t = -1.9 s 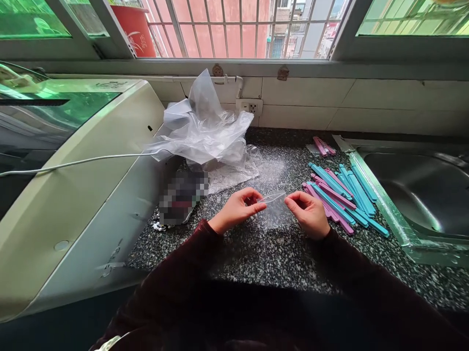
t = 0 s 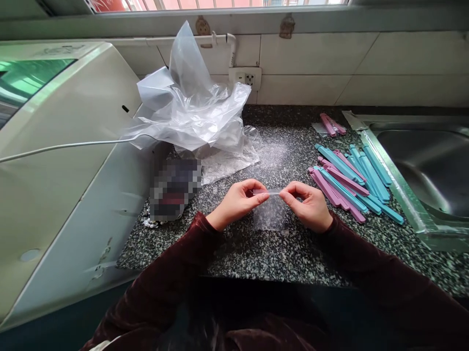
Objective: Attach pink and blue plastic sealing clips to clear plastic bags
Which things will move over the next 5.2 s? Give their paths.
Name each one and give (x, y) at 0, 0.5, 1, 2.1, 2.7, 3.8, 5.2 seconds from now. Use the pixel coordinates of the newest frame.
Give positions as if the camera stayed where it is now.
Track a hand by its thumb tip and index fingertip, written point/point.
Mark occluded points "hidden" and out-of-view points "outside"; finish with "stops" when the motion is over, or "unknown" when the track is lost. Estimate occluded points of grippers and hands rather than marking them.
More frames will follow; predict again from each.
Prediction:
small clear plastic bag: (272, 211) (269, 207) (271, 210) (257, 193) (279, 193) (267, 190) (262, 196)
left hand: (271, 196)/(265, 197) (267, 191)/(262, 195) (272, 194)/(265, 195) (250, 176)/(246, 180) (272, 206)/(265, 210) (259, 183)/(255, 191) (252, 181)/(250, 188)
right hand: (279, 192)/(283, 201) (279, 192)/(280, 196) (279, 190)/(281, 196) (274, 204)/(277, 209) (297, 181)/(297, 189) (323, 193)/(332, 196) (317, 183)/(306, 172)

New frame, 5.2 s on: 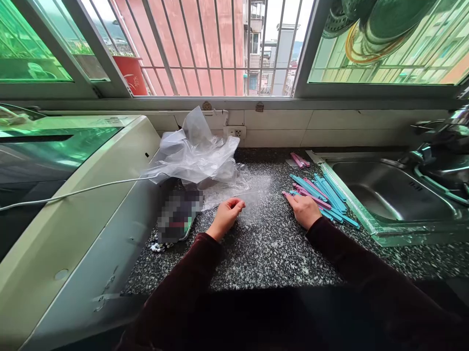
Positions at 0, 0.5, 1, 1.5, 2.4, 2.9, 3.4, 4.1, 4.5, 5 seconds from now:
small clear plastic bag: (254, 214) (254, 214) (253, 213) (251, 218) (241, 214) (240, 217) (245, 220) (242, 217) (240, 212) (240, 213)
pink sealing clip: (294, 202) (294, 201) (291, 202) (258, 205) (250, 199) (249, 200) (252, 208) (249, 203) (264, 198) (266, 197)
left hand: (245, 202)/(244, 208) (245, 203)/(244, 209) (243, 201)/(244, 208) (247, 208)/(251, 208) (235, 192)/(234, 207) (234, 191)/(237, 208) (242, 197)/(242, 212) (235, 193)/(238, 208) (231, 190)/(234, 205) (231, 189)/(234, 204)
right hand: (295, 202)/(286, 195) (290, 201)/(285, 198) (286, 202)/(290, 200) (258, 206)/(259, 206) (263, 203)/(263, 201) (264, 205)/(263, 204) (261, 211)/(262, 214) (262, 207)/(259, 205) (266, 203)/(265, 200) (264, 202)/(265, 197)

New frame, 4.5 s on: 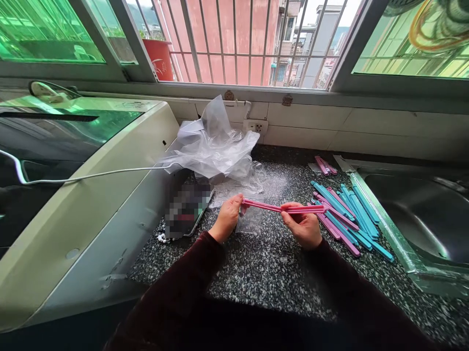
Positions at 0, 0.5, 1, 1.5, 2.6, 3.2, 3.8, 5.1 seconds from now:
small clear plastic bag: (250, 218) (250, 219) (250, 219) (262, 211) (260, 223) (261, 223) (262, 220) (261, 216)
pink sealing clip: (281, 209) (282, 208) (279, 210) (288, 204) (277, 214) (270, 212) (271, 212) (265, 206)
left hand: (243, 192)/(245, 209) (244, 192)/(245, 207) (244, 192)/(245, 206) (252, 205)/(251, 203) (257, 204)/(255, 210) (256, 206)/(258, 212) (254, 204)/(249, 213) (249, 201)/(248, 212)

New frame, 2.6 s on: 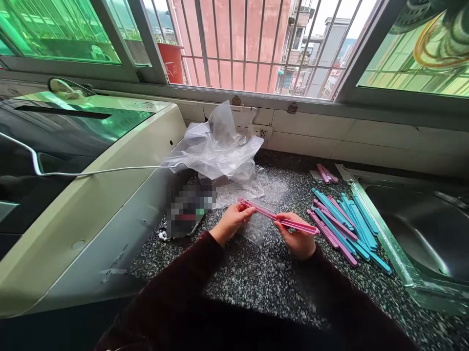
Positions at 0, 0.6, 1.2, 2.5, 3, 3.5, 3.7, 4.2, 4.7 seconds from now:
pink sealing clip: (277, 218) (270, 216) (271, 216) (266, 209) (263, 211) stops

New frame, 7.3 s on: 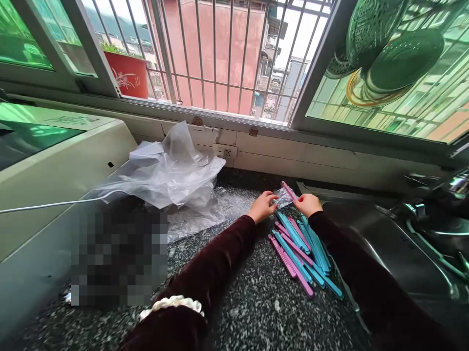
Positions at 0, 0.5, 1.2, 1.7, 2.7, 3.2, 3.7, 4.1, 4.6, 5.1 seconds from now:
small clear plastic bag: (283, 198) (280, 188) (272, 189) stops
pink sealing clip: (290, 192) (284, 185) (280, 188) stops
small clear plastic bag: hidden hidden (239, 203) (216, 211) (227, 250) (223, 245) (238, 247) (233, 258) (225, 250) (230, 250)
left hand: (277, 204)/(279, 197) (280, 196)/(280, 192) (261, 220)/(262, 217) (212, 227)/(214, 226) (219, 243)/(215, 253) (207, 237)/(204, 246) (219, 251)/(220, 253) (217, 250)/(217, 256) (209, 238)/(206, 243) (210, 242)/(212, 242)
right hand: (294, 200)/(296, 204) (286, 196)/(289, 197) (244, 190)/(246, 191) (223, 201)/(224, 202) (236, 262)/(236, 263) (242, 261)/(239, 263) (257, 241)/(253, 242) (247, 254)/(245, 257) (246, 257)/(243, 259) (250, 252)/(249, 259)

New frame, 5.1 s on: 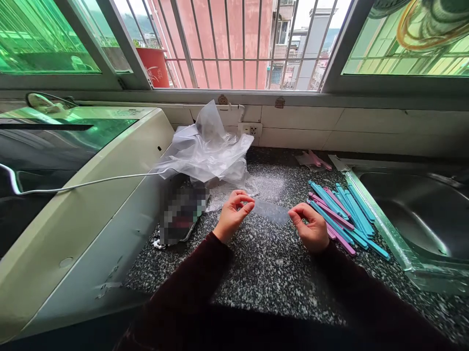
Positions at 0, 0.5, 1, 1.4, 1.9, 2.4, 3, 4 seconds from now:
small clear plastic bag: (271, 212) (266, 206) (264, 212) (269, 212) (265, 221) (262, 223) (267, 232) (271, 230)
left hand: (254, 203)/(254, 204) (253, 201)/(251, 204) (252, 200)/(250, 201) (254, 203)/(251, 204) (256, 206)/(252, 206) (259, 208)/(254, 207) (267, 220)/(265, 213) (265, 213)/(261, 217)
right hand: (290, 212)/(290, 218) (280, 218)/(281, 219) (278, 220)/(280, 224) (282, 215)/(286, 220) (277, 222)/(280, 227) (273, 228)/(277, 233) (277, 221)/(281, 227) (282, 216)/(284, 221)

